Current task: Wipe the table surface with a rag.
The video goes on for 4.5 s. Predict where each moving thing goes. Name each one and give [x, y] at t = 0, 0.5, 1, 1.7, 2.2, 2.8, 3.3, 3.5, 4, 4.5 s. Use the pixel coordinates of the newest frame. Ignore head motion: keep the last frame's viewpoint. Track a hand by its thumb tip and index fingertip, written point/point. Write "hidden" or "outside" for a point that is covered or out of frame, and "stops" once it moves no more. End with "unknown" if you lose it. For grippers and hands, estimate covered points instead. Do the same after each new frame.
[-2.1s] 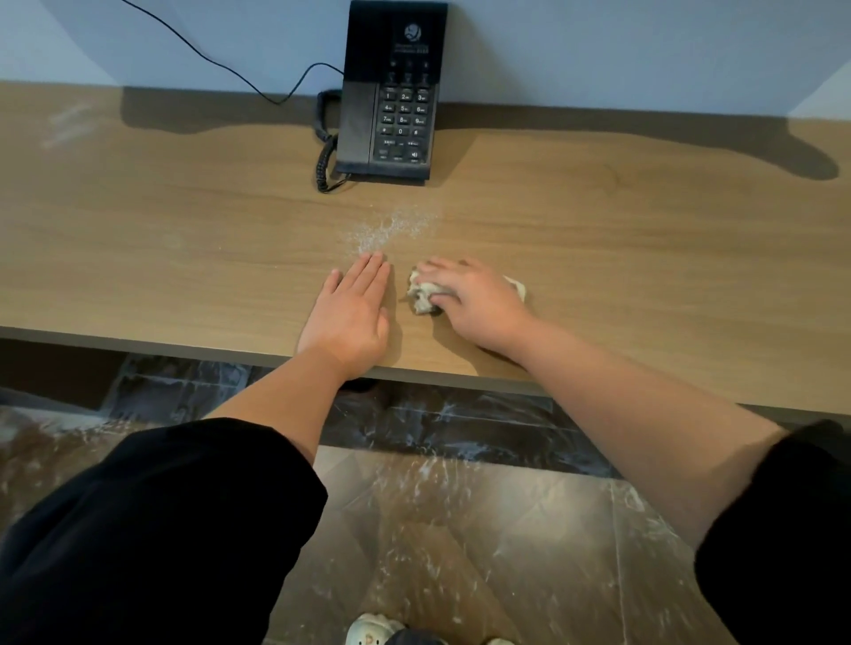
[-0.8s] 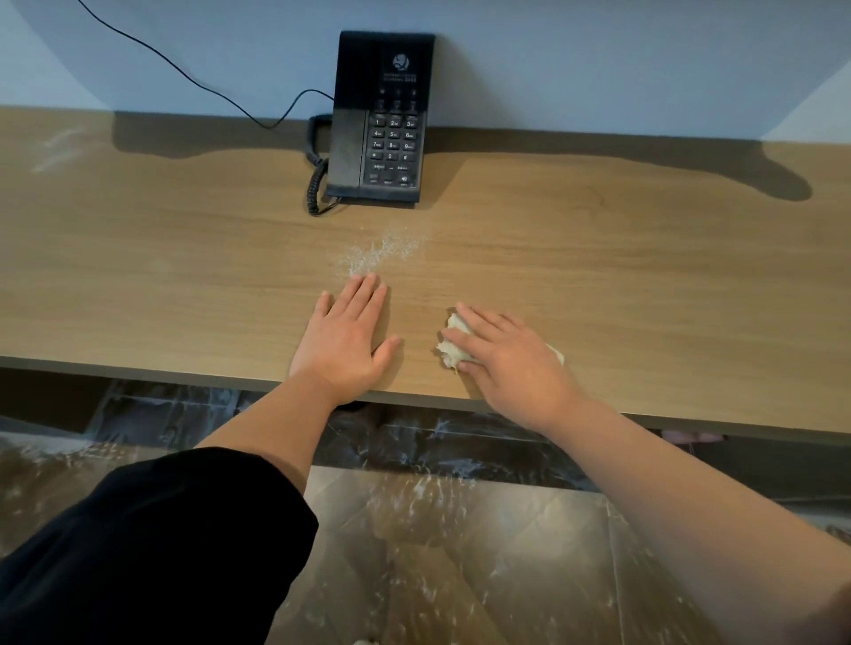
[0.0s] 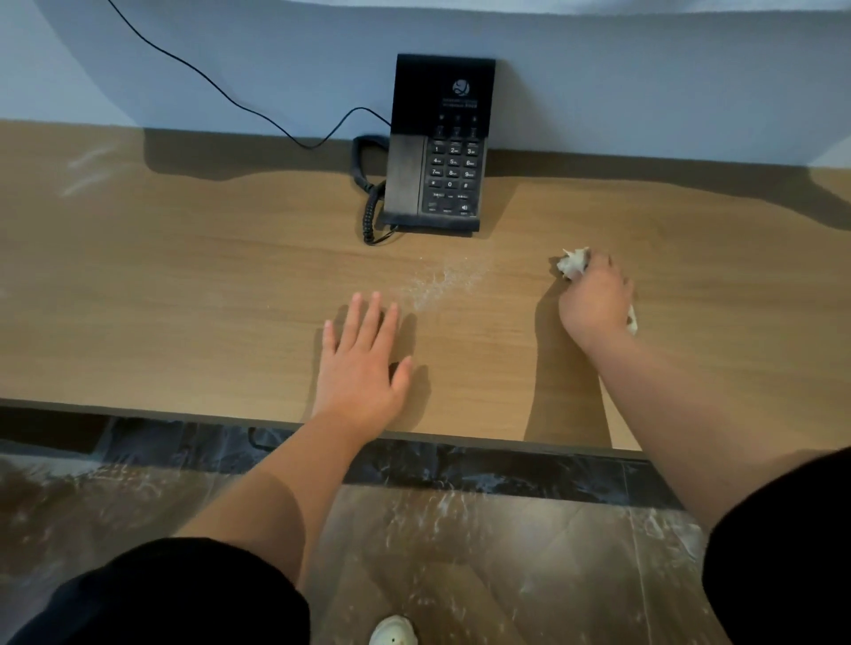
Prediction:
crumpled white rag: [576, 266] [494, 226] [469, 255] [395, 315] [404, 251] [494, 256] [422, 320] [519, 293] [497, 327] [505, 300]
left hand: [408, 349]/[391, 294] [368, 345]/[349, 298] [367, 347]/[348, 298] [365, 347]/[348, 298] [365, 347]/[348, 297] [358, 350]/[346, 299] stops
right hand: [583, 285]/[592, 259] [494, 228]/[493, 211] [468, 272]/[477, 249] [410, 318]/[383, 295] [416, 254]/[404, 231] [495, 257]/[479, 240] [430, 344]/[439, 304] [527, 306]/[540, 273] [493, 337]/[527, 302] [507, 305]/[527, 284]

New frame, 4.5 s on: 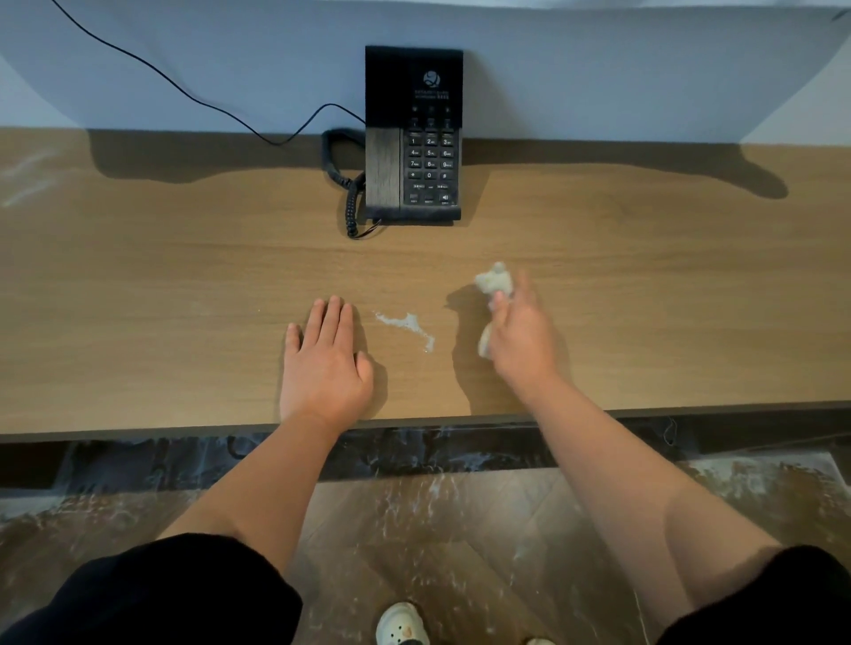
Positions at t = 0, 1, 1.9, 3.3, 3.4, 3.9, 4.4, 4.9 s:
crumpled white rag: [495, 285] [475, 282] [380, 319] [485, 324] [461, 335] [383, 417] [401, 352] [480, 295]
left hand: [357, 344]/[343, 295] [359, 345]/[345, 295] [364, 345]/[344, 295] [340, 360]/[341, 307] [320, 367]/[319, 315] stops
right hand: [498, 289]/[512, 267] [484, 288]/[493, 256] [393, 316]/[362, 296] [496, 334]/[501, 304] [473, 345]/[479, 312] [402, 416]/[369, 394] [417, 356]/[396, 323] [489, 302]/[489, 272]

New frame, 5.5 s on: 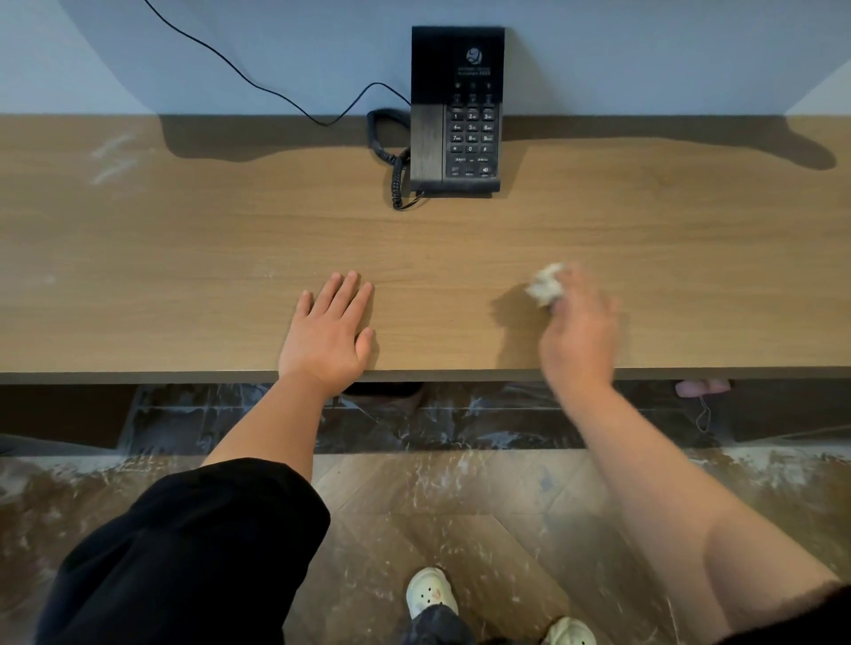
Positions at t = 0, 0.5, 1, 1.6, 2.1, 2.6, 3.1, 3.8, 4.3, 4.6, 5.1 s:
crumpled white rag: [547, 285] [433, 363] [486, 258] [407, 221] [487, 236] [342, 262] [482, 304] [348, 290] [480, 244] [361, 244] [470, 249]
left hand: [368, 322]/[366, 280] [369, 321]/[366, 278] [358, 315]/[347, 265] [314, 315]/[297, 270] stops
right hand: [565, 307]/[564, 273] [450, 368]/[429, 336] [484, 267]/[495, 236] [421, 237]/[424, 199] [494, 242]/[496, 221] [360, 277]/[351, 233] [492, 329]/[510, 280] [375, 307]/[357, 257] [491, 269]/[506, 226] [383, 261]/[371, 213] [482, 269]/[488, 229]

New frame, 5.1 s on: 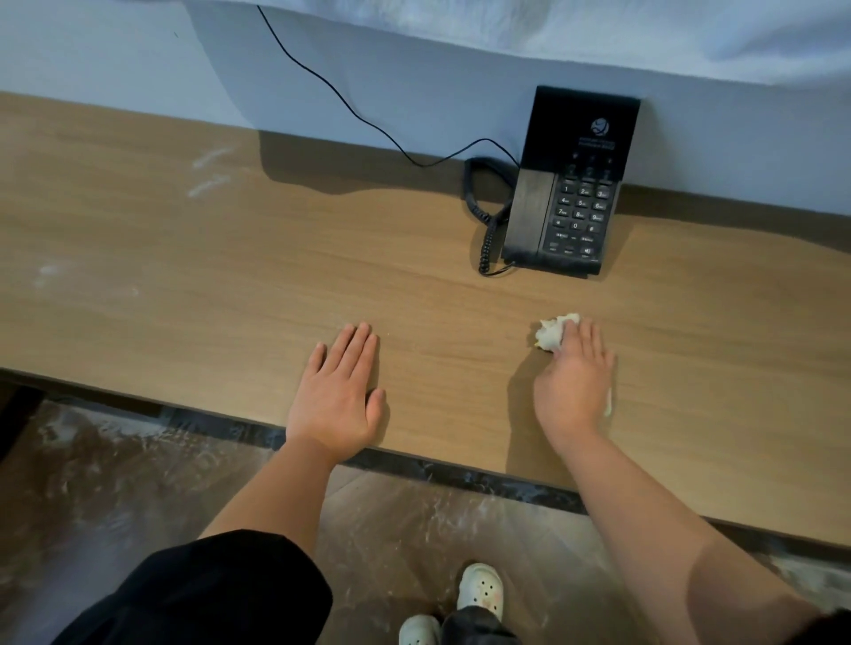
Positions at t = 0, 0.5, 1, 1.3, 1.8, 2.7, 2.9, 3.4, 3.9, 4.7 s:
crumpled white rag: [555, 334] [403, 316] [454, 311] [316, 291] [345, 281] [303, 349] [411, 335] [363, 345] [326, 256] [331, 260]
left hand: [381, 383]/[371, 330] [382, 382]/[370, 324] [262, 339]/[265, 293] [257, 337]/[267, 293] [267, 337]/[264, 289] [261, 338]/[264, 292] [262, 337]/[264, 292] [186, 323]/[185, 281] [181, 318]/[180, 277] [182, 319]/[181, 275]
right hand: [565, 360]/[579, 317] [423, 333]/[418, 283] [457, 340]/[481, 300] [328, 316]/[332, 265] [364, 297]/[349, 266] [315, 373]/[328, 325] [410, 360]/[434, 327] [349, 373]/[395, 347] [335, 289]/[346, 241] [336, 288]/[343, 249]

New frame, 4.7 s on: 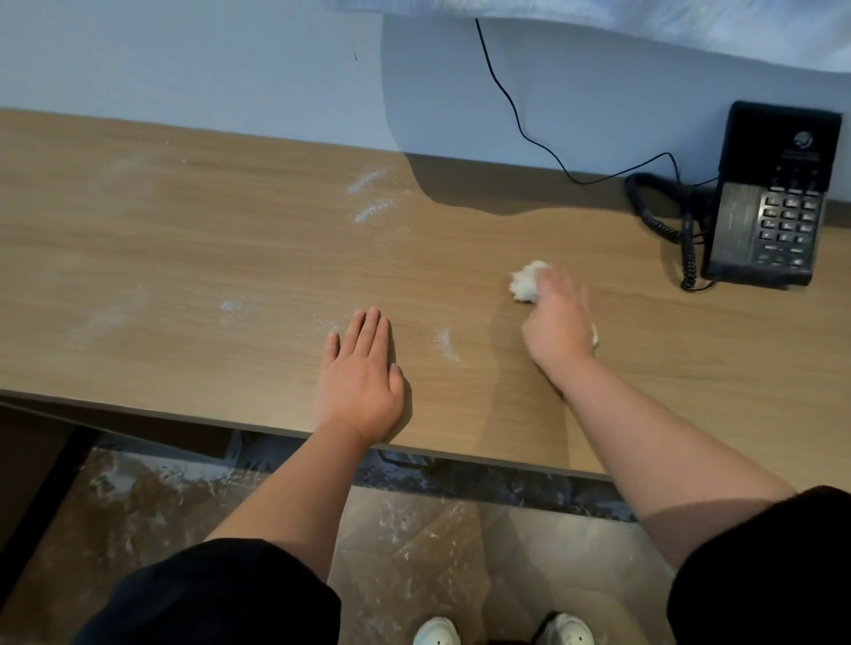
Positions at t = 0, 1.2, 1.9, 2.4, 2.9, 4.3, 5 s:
crumpled white rag: [529, 283] [521, 328] [469, 325] [458, 259] [469, 226] [366, 161] [370, 223]
left hand: [394, 354]/[381, 306] [388, 358]/[381, 311] [332, 329]/[340, 279] [302, 277]/[301, 234] [317, 249]/[309, 215] stops
right hand: [544, 312]/[538, 271] [539, 361]/[544, 306] [459, 358]/[500, 315] [461, 294]/[474, 246] [477, 255]/[485, 210] [378, 160]/[367, 147] [386, 221]/[362, 204]

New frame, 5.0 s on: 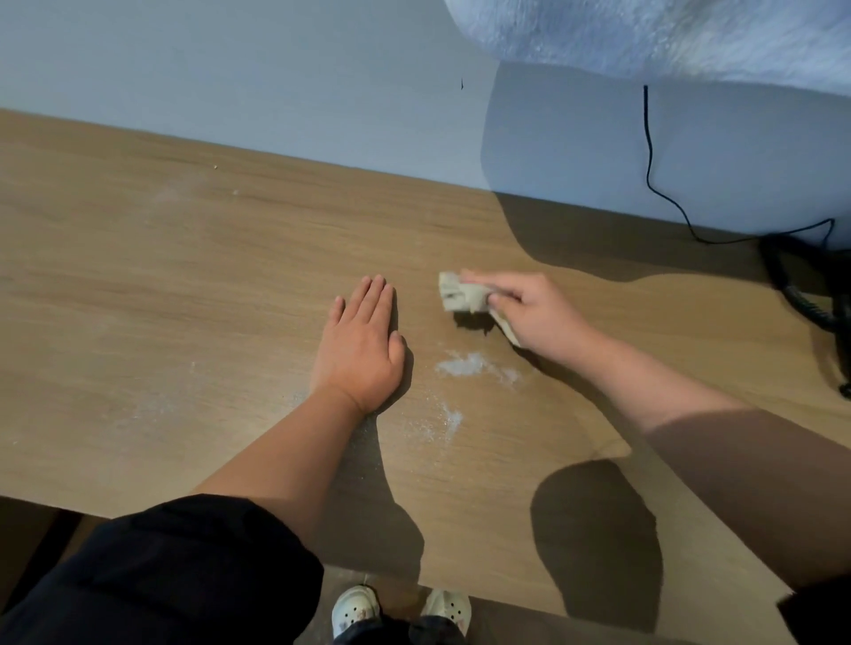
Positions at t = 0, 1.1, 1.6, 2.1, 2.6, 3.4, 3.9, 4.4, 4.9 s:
crumpled white rag: [468, 295] [535, 275] [467, 356] [528, 270] [526, 285] [431, 384] [492, 326] [417, 428] [396, 600]
left hand: [396, 325]/[387, 278] [391, 326]/[382, 278] [389, 322]/[383, 278] [391, 351]/[383, 296] [371, 408]/[354, 351] [366, 417]/[352, 355] [350, 453]/[343, 374] [336, 479]/[332, 401] [338, 466]/[329, 400]
right hand: [488, 295]/[459, 272] [552, 280]/[527, 253] [490, 367]/[479, 324] [534, 277]/[543, 250] [536, 298]/[528, 262] [448, 380]/[419, 356] [508, 333]/[485, 305] [436, 425]/[403, 398] [419, 592]/[375, 564]

